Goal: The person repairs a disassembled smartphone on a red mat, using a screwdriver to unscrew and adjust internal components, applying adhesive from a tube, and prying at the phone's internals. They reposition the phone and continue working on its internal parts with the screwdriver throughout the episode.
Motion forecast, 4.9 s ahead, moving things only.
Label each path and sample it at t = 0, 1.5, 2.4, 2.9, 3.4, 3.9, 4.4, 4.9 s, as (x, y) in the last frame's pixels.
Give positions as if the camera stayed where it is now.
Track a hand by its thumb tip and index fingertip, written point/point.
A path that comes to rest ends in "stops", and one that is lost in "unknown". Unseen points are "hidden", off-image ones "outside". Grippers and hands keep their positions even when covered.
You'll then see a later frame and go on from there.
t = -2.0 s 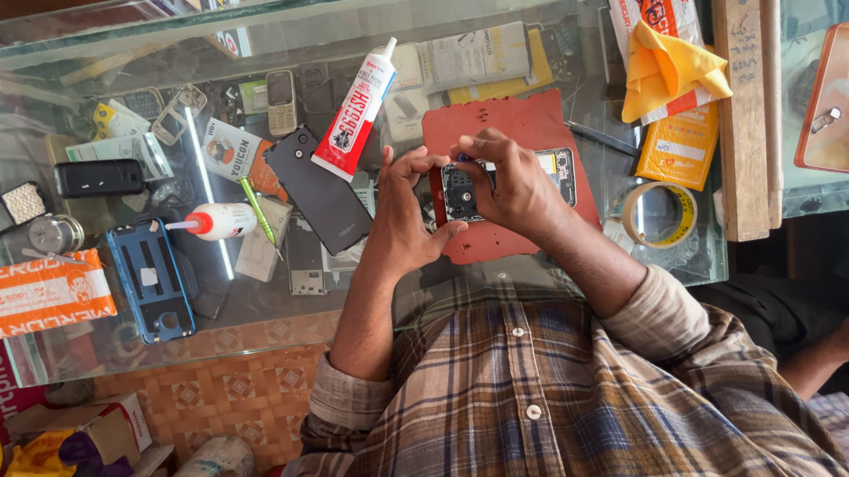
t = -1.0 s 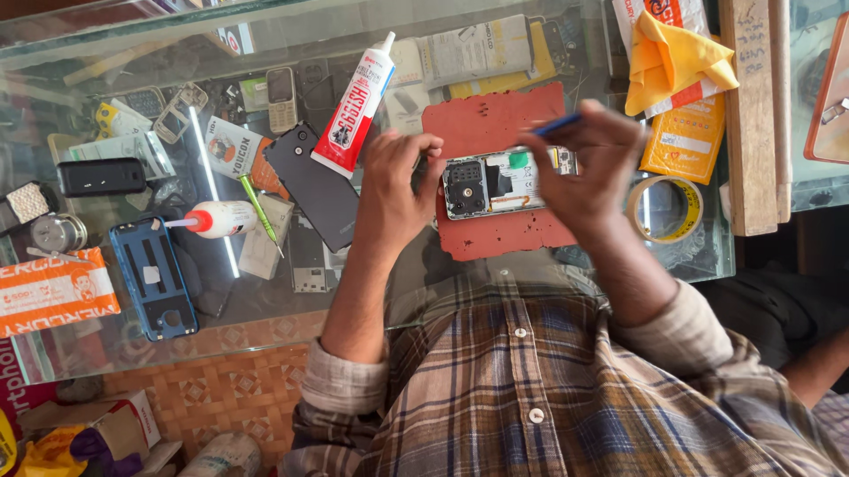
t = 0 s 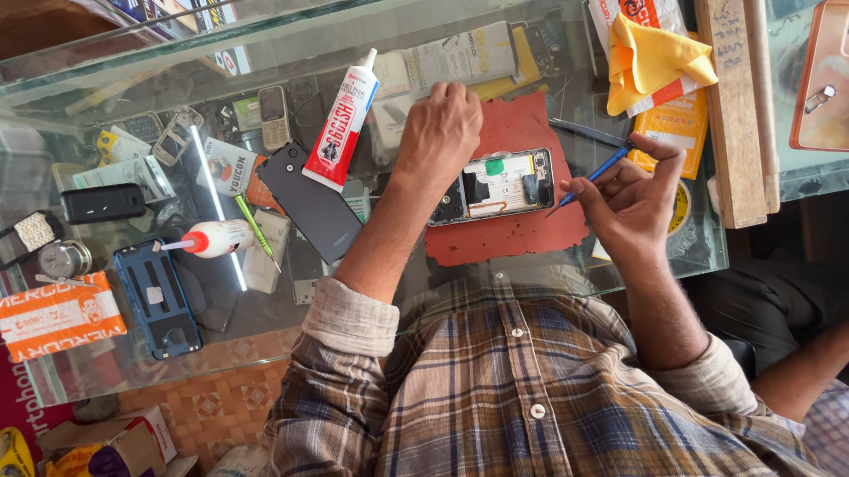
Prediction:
blue precision screwdriver: (594, 175) (572, 221) (569, 203) (580, 190) (575, 192) (573, 193) (578, 196) (587, 202)
green tweezers: (256, 231) (256, 231) (256, 231) (256, 231) (263, 226) (265, 227) (281, 239) (490, 214)
left hand: (461, 115)/(459, 113) (523, 227)/(491, 211) (511, 223)/(530, 193) (359, 239)/(349, 235) (275, 249)/(271, 256) (274, 259)/(268, 265) (288, 280)/(281, 281) (464, 242)/(462, 243)
right hand: (577, 183)/(633, 142) (560, 229)/(614, 221) (557, 208)/(598, 201) (566, 204)/(611, 188) (557, 209)/(611, 182) (557, 209)/(609, 181) (551, 206)/(606, 193) (569, 211)/(619, 170)

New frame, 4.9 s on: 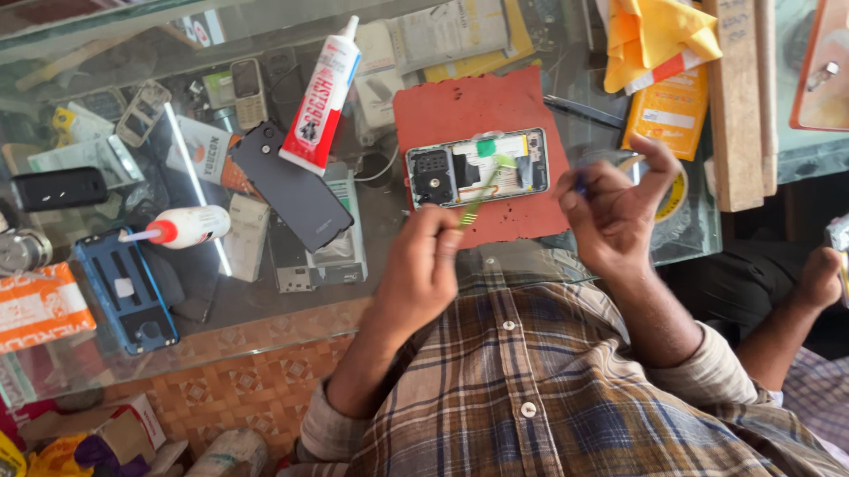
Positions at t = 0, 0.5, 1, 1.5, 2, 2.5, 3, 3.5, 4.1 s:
blue precision screwdriver: (580, 186) (823, 124) outside outside (612, 172) (573, 198) (581, 192) (558, 198) (501, 219)
green tweezers: (480, 199) (812, 106) outside hidden hidden hidden hidden hidden hidden
left hand: (452, 228)/(450, 229) (532, 227)/(525, 205) (417, 190)/(404, 183) (403, 190)/(391, 186) (445, 190)/(423, 158) (459, 104)/(452, 103) (458, 99)/(447, 92) (419, 192)/(396, 188) (454, 226)/(429, 215)
right hand: (561, 195)/(614, 152) (786, 113)/(789, 131) (843, 77)/outside outside (589, 177)/(604, 167) (558, 209)/(600, 199) (569, 206)/(610, 189) (545, 209)/(599, 200) (487, 233)/(537, 219)

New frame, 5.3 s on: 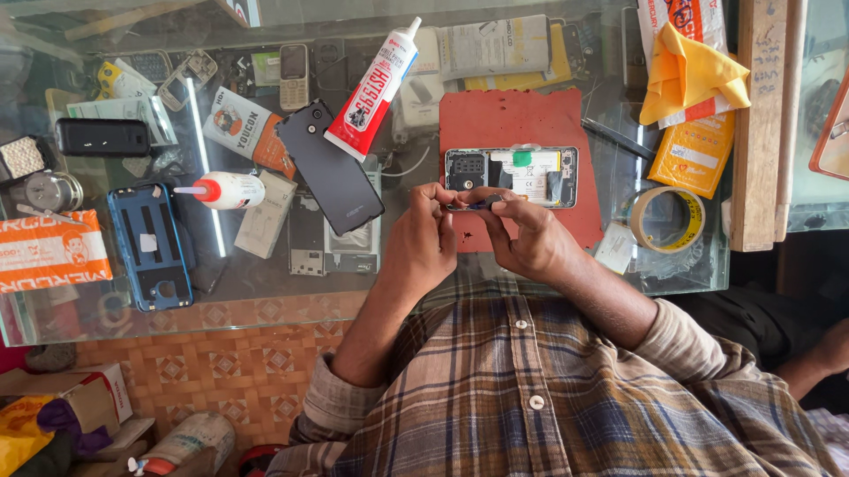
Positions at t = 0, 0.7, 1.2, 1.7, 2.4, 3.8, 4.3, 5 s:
blue precision screwdriver: (480, 204) (479, 198) (472, 202) (472, 207) (470, 205) (607, 234) (611, 226) (595, 151)
left hand: (447, 217)/(441, 195) (467, 219)/(433, 158) (459, 216)/(429, 163) (463, 216)/(429, 164) (492, 112)/(491, 108) (534, 223)/(510, 191) (539, 215)/(514, 189) (539, 177)/(558, 131)
right hand: (484, 214)/(493, 206) (461, 206)/(496, 171) (457, 215)/(478, 204) (462, 222)/(477, 202) (464, 222)/(482, 209) (577, 234)/(660, 249) (579, 225)/(662, 240) (592, 161)/(628, 149)

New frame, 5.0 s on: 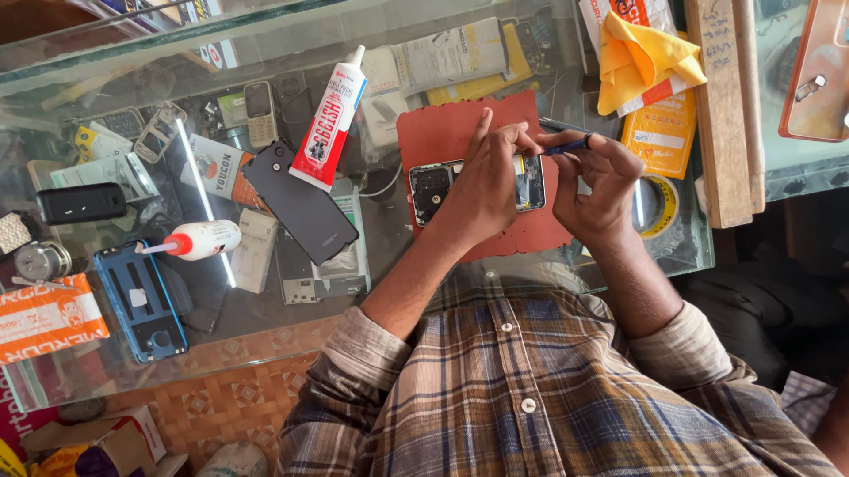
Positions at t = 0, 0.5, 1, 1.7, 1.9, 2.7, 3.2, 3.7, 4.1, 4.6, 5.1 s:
blue precision screwdriver: (564, 147) (567, 136) (561, 133) (548, 137) (558, 137) (538, 140) (611, 156) (574, 224) (523, 200) (568, 205) (580, 201)
opened smartphone with exposed internals: (475, 189) (475, 189) (475, 189) (475, 189) (475, 189) (475, 189) (475, 189) (475, 189) (488, 207) (539, 221) (544, 215)
left hand: (516, 178)/(525, 132) (488, 156)/(482, 136) (413, 96)/(417, 87) (376, 152)/(378, 144) (413, 169)/(401, 152) (451, 195)/(434, 168) (440, 206)/(439, 175) (365, 185)/(370, 156) (369, 181)/(370, 163) (371, 187)/(370, 170) (426, 205)/(425, 185)
right hand: (563, 157)/(593, 143) (547, 142)/(592, 122) (546, 146)/(586, 121) (529, 155)/(577, 129) (528, 144)/(579, 127) (531, 146)/(558, 130) (584, 168)/(643, 155) (547, 240)/(573, 186) (511, 243)/(507, 159) (555, 260)/(558, 194) (555, 255)/(562, 191)

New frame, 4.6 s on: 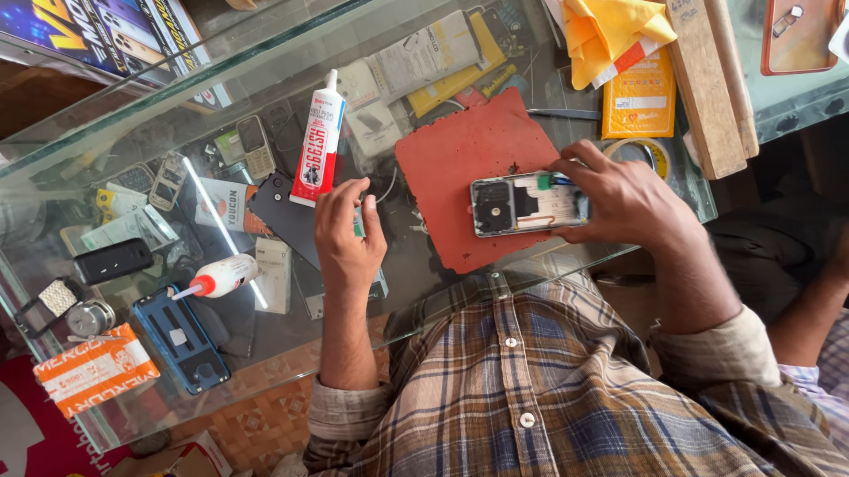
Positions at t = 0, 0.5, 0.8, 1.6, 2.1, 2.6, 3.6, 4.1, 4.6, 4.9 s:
blue precision screwdriver: (562, 180) (573, 175) (616, 118) (657, 116) (516, 186) (620, 111) (495, 228) (496, 224) (496, 231) (493, 230)
opened smartphone with exposed internals: (533, 203) (536, 197) (546, 127) (574, 114) (484, 208) (479, 190) stops
red work mat: (488, 182) (488, 182) (490, 187) (496, 210) (481, 182) stops
left hand: (368, 197)/(364, 182) (424, 204)/(419, 186) (477, 224)/(457, 194) (428, 204)/(420, 182) (441, 99)/(436, 96) (424, 104)/(415, 91) (445, 247)/(428, 233) (451, 243)/(420, 228) (463, 243)/(429, 222) (461, 240)/(427, 220)
right hand: (559, 236)/(551, 171) (557, 231)/(553, 168) (566, 179)/(580, 110) (587, 175)/(616, 94) (516, 238)/(504, 165) (601, 135)/(601, 106) (480, 240)/(529, 223) (483, 238)/(525, 219) (484, 242)/(523, 228) (480, 240)/(520, 229)

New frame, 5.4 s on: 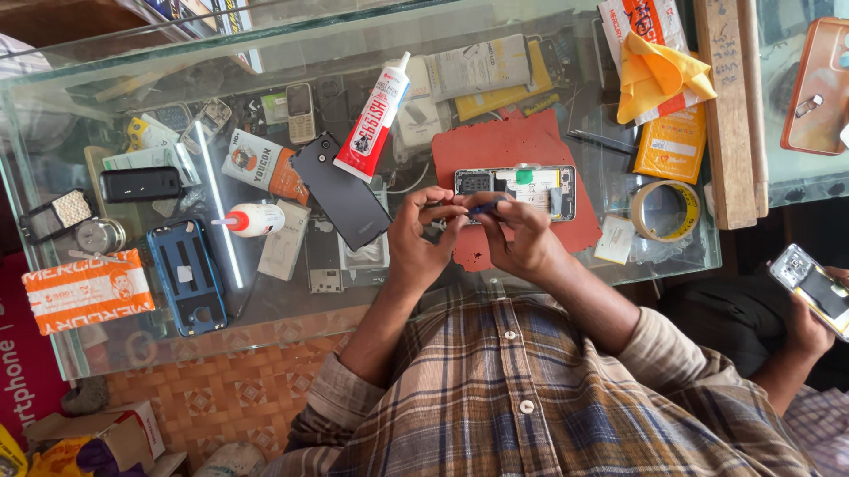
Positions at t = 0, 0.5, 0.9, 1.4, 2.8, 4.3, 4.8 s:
blue precision screwdriver: (483, 208) (472, 209) (464, 207) (472, 206) (460, 211) hidden (620, 142)
left hand: (462, 220)/(441, 197) (441, 221)/(443, 200) (434, 218)/(432, 201) (472, 225)/(443, 172) (461, 222)/(441, 166) unknown
right hand: (481, 214)/(501, 207) (475, 218)/(484, 204) (466, 220)/(482, 204) (457, 217)/(477, 194) (446, 224)/(456, 199) (459, 217)/(461, 208) (621, 160)/(630, 127)

